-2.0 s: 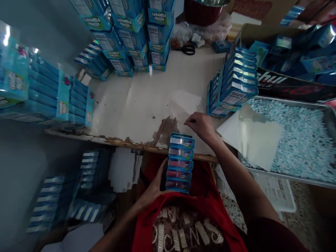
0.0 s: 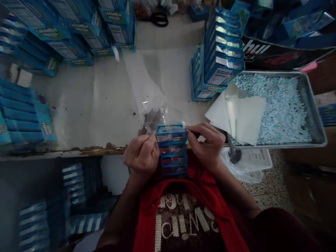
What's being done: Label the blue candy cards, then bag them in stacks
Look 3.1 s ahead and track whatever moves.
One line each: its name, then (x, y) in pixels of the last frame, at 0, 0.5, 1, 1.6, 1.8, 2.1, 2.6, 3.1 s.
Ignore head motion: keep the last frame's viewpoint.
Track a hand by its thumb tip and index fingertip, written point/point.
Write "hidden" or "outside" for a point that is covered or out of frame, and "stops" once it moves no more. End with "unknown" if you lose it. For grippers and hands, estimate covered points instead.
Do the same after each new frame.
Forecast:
clear plastic bag: (155, 94) (160, 92) (157, 92) (154, 91) (157, 92) (159, 91) (166, 99) (167, 103)
left hand: (153, 137)/(157, 136) (156, 133)/(153, 133) (157, 136)/(157, 138) (155, 138)/(155, 140) (155, 139)/(156, 139) (155, 138)/(156, 141) (156, 137)/(156, 137) (161, 141)/(161, 144)
right hand: (190, 129)/(184, 130) (192, 131)/(188, 131) (190, 129)/(184, 126) (190, 128)/(184, 126) (192, 126)/(191, 126) (187, 130)/(184, 133) (185, 132)/(182, 134) (191, 137)/(188, 136)

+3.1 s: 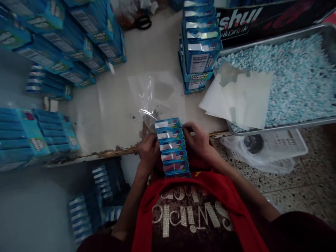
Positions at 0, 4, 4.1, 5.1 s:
blue candy card stack: (172, 148) (168, 127) (165, 123) (166, 127)
clear plastic bag: (156, 104) (168, 127) (165, 123) (167, 129)
left hand: (158, 140)/(160, 142) (171, 153)/(159, 140) (170, 152)/(160, 140) (151, 153)/(141, 140)

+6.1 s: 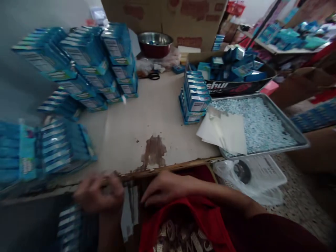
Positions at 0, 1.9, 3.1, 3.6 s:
blue candy card stack: (197, 91) (174, 175) (172, 173) (174, 169)
clear plastic bag: hidden (161, 131) (169, 130) (172, 120)
left hand: (114, 172)/(103, 168) (154, 191)/(159, 193) (165, 144)/(162, 146) (161, 148)/(162, 149)
right hand: (156, 150)/(160, 130) (166, 142)/(167, 144) (182, 147)/(182, 149) (186, 145)/(184, 151)

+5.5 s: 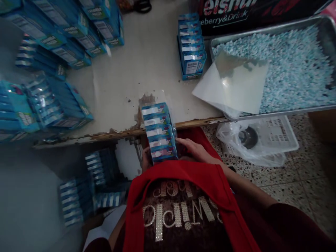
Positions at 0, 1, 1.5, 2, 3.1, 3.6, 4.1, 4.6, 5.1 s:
blue candy card stack: (160, 133) (68, 104) outside (34, 94) stops
blue candy card stack: (191, 46) (191, 46) (191, 46) (191, 46) hidden (169, 139) (168, 133) stops
clear plastic bag: (159, 126) (67, 99) outside (33, 93) stops
clear plastic bag: hidden hidden hidden hidden (218, 82) (219, 82) (171, 58) (163, 81) (160, 82)
right hand: (181, 158)/(175, 139) (190, 128)/(187, 102) unknown

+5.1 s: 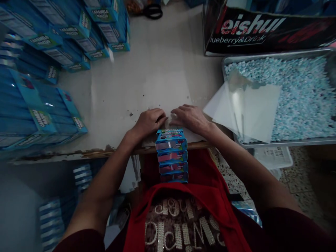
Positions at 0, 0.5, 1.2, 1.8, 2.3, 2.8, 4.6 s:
blue candy card stack: (172, 155) (172, 155) (173, 154) (171, 152) (170, 153) (170, 142) outside
clear plastic bag: (167, 98) (164, 104) (165, 95) (161, 100) (169, 135) (171, 138) outside
left hand: (166, 116)/(164, 119) (157, 126)/(156, 129) (150, 152)/(152, 148) (151, 145)/(150, 150) (162, 178)/(164, 179) (167, 173)/(161, 158) (119, 119)/(116, 118)
right hand: (172, 119)/(173, 116) (184, 127)/(183, 129) (188, 148)/(185, 146) (185, 143)/(182, 145) (198, 183)/(200, 186) (189, 178)/(189, 157) (174, 142)/(172, 134)

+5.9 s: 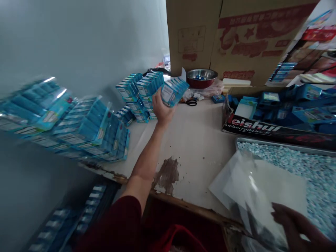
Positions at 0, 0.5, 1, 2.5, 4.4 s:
blue candy card stack: (174, 91) (162, 198) (173, 223) (172, 207) (171, 197)
clear plastic bag: hidden (221, 145) (172, 165) (186, 162) (178, 150)
left hand: (175, 101)/(158, 90) (167, 224)/(144, 192) outside/(164, 221) (169, 176)/(169, 176) (157, 190)/(160, 185)

